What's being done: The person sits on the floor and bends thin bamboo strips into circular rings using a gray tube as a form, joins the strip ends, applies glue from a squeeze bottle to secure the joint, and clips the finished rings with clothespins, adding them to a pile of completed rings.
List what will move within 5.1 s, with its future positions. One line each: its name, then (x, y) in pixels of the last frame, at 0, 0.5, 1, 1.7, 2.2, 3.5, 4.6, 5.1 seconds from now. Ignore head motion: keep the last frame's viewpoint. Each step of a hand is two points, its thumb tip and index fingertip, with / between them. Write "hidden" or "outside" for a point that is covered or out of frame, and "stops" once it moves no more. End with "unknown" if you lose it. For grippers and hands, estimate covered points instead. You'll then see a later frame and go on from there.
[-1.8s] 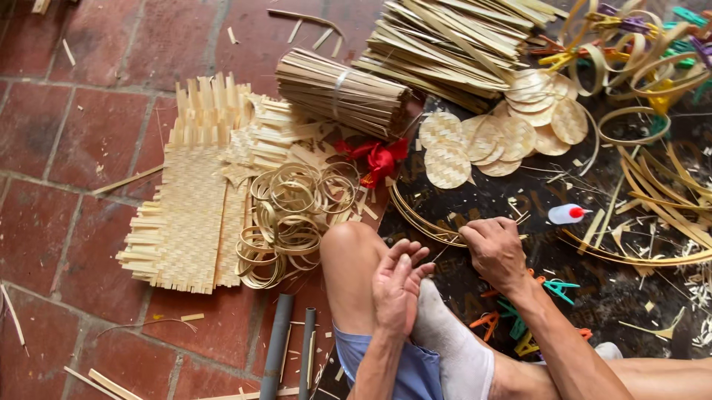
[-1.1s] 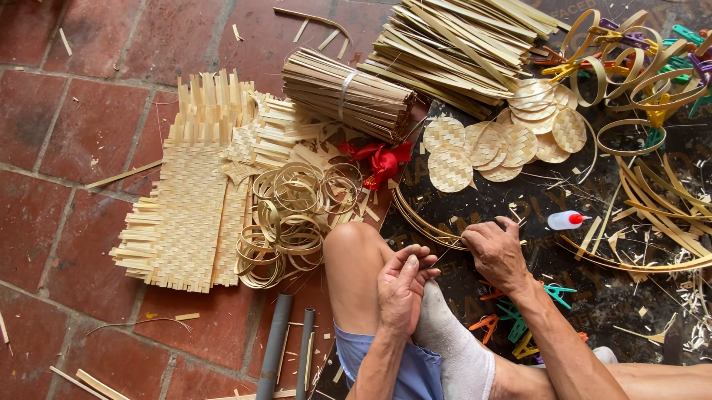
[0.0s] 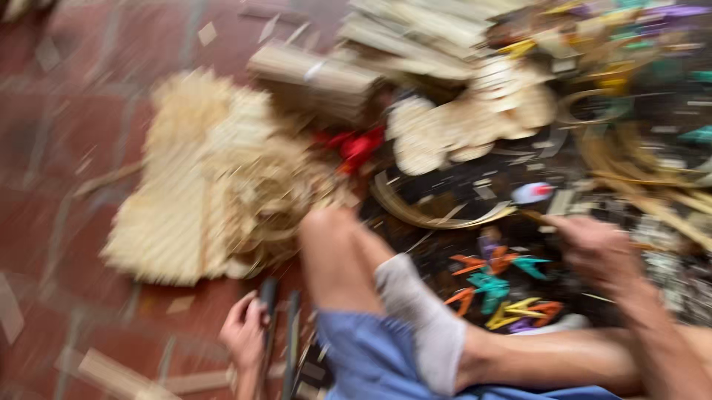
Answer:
narrow gray tube: (291, 344) (291, 344) (277, 314) (423, 311) (454, 310) (473, 359) (447, 333) (439, 322)
curved bamboo strips: (556, 222) hidden hidden (537, 302) (602, 341) (557, 300) (565, 315) outside
left hand: (259, 294)/(259, 285) (267, 317)/(264, 310) (296, 315)/(280, 307) (429, 332)/(432, 290) (453, 333)/(443, 290) (462, 343)/(468, 368) (398, 300)/(427, 304) (416, 291)/(431, 278)

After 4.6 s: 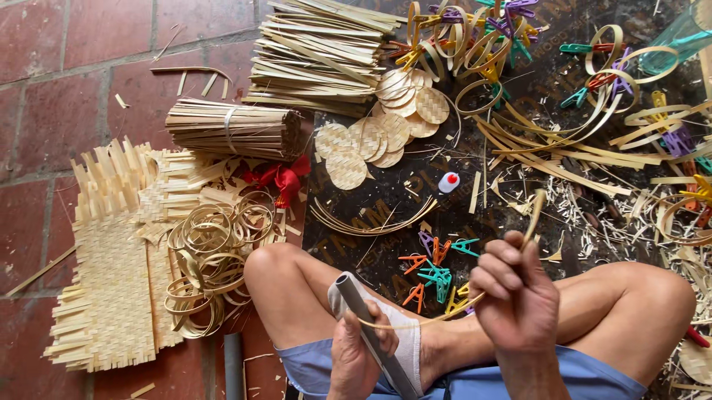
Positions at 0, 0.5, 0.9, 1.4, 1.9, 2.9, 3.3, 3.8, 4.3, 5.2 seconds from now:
narrow gray tube: (375, 333) (374, 327) (377, 306) (395, 294) (396, 301) (407, 381) (313, 318) (300, 314) (305, 295) (335, 314)
curved bamboo strips: (495, 283) (623, 187) (492, 277) (538, 292) (550, 289) (462, 262) (482, 275) (364, 221) (383, 220) (383, 220)
thin pale bamboo strip: hidden hidden hidden hidden hidden hidden hidden (492, 136) (543, 127) (506, 215)
left hand: (343, 316)/(374, 311) (361, 302)/(375, 285) (379, 293)/(390, 269) (407, 314)/(398, 277) (398, 309)/(398, 297) (412, 348)/(419, 396) (310, 293)/(334, 297) (280, 306)/(313, 299) (287, 290)/(323, 283) (352, 309)/(359, 298)
right hand: (544, 243)/(518, 236) (522, 230)/(525, 232) (460, 288)/(448, 272) (437, 314)/(424, 288) (433, 328)/(425, 305) (425, 380)/(431, 353) (364, 276)/(373, 272) (368, 160)/(358, 149) (488, 121)/(493, 114) (448, 271)/(427, 254)

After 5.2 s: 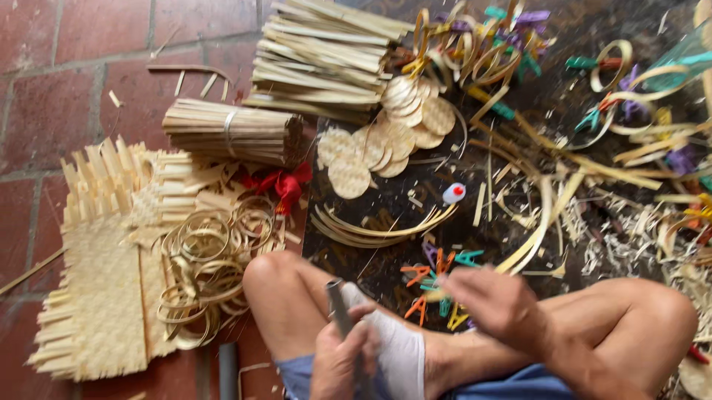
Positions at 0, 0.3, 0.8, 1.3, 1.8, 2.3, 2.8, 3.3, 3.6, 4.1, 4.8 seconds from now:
narrow gray tube: (346, 331) (371, 354) (360, 357) (341, 354) (355, 357) (266, 398) stops
wide gray tube: (228, 373) (228, 373) (228, 373) (228, 373) (228, 373) (228, 373) (299, 366) (414, 329) (413, 328) (403, 346) (386, 373)
thin pale bamboo strip: (534, 239) (488, 341) (469, 347) (519, 293) (467, 254) (429, 292) (411, 280) (524, 306) (512, 319) (517, 350) (517, 386)
left hand: (363, 325)/(369, 313) (388, 337)/(386, 326) (383, 347)/(379, 333) (345, 328)/(355, 313) (352, 347)/(354, 318) (262, 364)/(232, 361) (273, 368)/(275, 334) (405, 369)/(408, 312) (409, 368)/(399, 310) (396, 360)/(404, 346) (359, 380)/(389, 374)
right hand: (466, 291)/(446, 274) (429, 374)/(413, 351) (402, 364)/(389, 333) (501, 291)/(490, 282) (445, 301)/(430, 285) (446, 302)/(433, 287) (412, 331)/(396, 314) (444, 351)/(437, 326) (441, 358)/(434, 334) (420, 379)/(419, 361) outside

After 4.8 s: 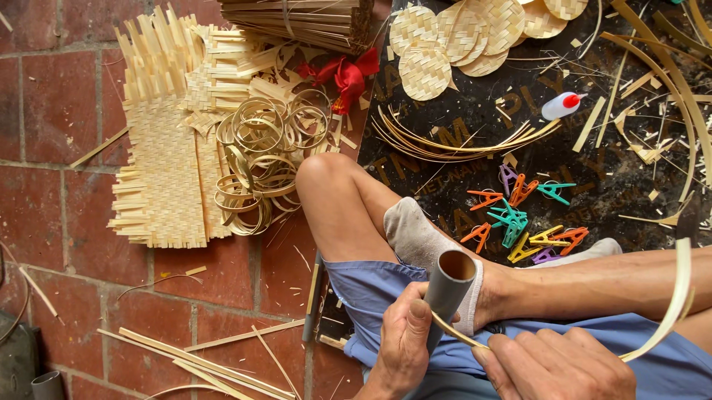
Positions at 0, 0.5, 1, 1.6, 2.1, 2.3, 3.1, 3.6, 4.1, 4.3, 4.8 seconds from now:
wide gray tube: (443, 300) (442, 331) (439, 297) (412, 281) (418, 283) (415, 284) (376, 237) (451, 278) (471, 262) (495, 252) (481, 286)
thin pale bamboo strip: (629, 356) (545, 265) (532, 287) (569, 286) (558, 278) (563, 277) (534, 278) (636, 236) (657, 275) (639, 278) (590, 311)
left hand: (418, 305)/(447, 302) (414, 299)/(461, 335) (410, 267)/(459, 290) (387, 254)/(431, 256) (391, 259)/(433, 262) (389, 256)/(433, 260) (324, 231)/(349, 204) (423, 313)/(400, 257) (468, 274)/(478, 251) (485, 294)/(487, 246) (461, 320)/(485, 297)
right hand: (485, 349)/(510, 358) (470, 347)/(468, 328) (485, 313)/(494, 305) (512, 302)/(522, 289) (506, 288)/(515, 279) (503, 289)/(513, 282) (461, 267)/(475, 268) (507, 268)/(529, 273) (628, 287)/(634, 284) (571, 301)/(588, 298) (532, 341)/(561, 339)

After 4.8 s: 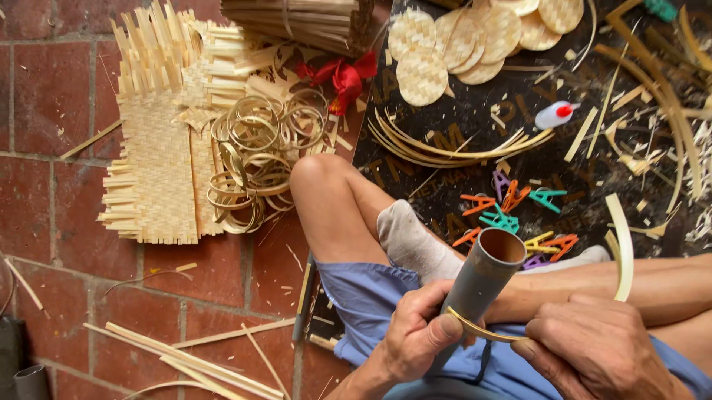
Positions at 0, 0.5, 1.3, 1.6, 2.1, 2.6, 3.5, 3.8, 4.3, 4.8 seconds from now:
wide gray tube: (473, 294) (477, 374) (456, 293) (426, 307) (436, 284) (395, 276) (470, 255) (471, 262) (465, 278) (451, 305)
thin pale bamboo strip: (578, 322) (510, 280) (583, 284) (542, 283) (578, 273) outside (626, 271) (597, 278) (596, 314) (587, 360)
left hand: (453, 327)/(477, 305) (444, 353)/(470, 385) (452, 325)/(465, 281) (438, 327)/(455, 267) (416, 299)/(450, 258) (378, 262)/(407, 257) (460, 299)/(462, 243) (461, 302)/(465, 252) (450, 302)/(464, 278) (427, 298)/(459, 311)
right hand: (521, 350)/(549, 348) outside/(492, 363) (700, 253)/(660, 280) (623, 241)/(591, 251) (489, 288)/(502, 256) (621, 202)/(629, 212) (504, 290)/(503, 269) (487, 301)/(482, 284) (477, 320)/(478, 308) (483, 350)/(503, 345)

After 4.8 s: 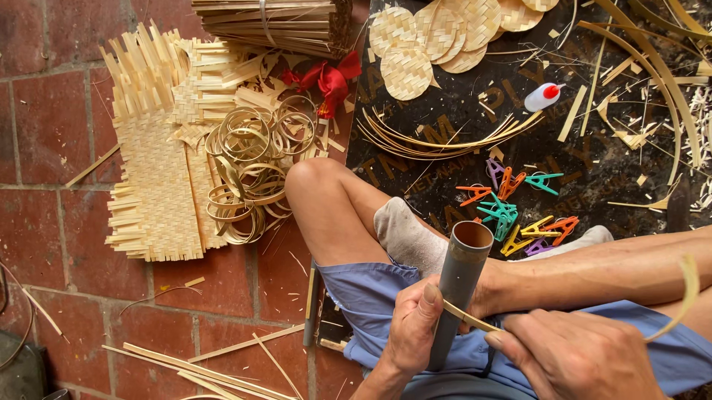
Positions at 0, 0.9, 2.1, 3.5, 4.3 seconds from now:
wide gray tube: (456, 294) (455, 247) (282, 292) stops
thin pale bamboo strip: (601, 339) (546, 289) (685, 239) (464, 274) (453, 284)
left hand: (431, 290)/(466, 300) (416, 271)/(435, 280) (414, 254)/(432, 242) (438, 282)/(437, 266) (446, 301)/(444, 287)
right hand: (493, 338)/(514, 331) (464, 328)/(480, 312) (699, 271)/outside (497, 289)/(467, 270) (479, 302)/(466, 281)

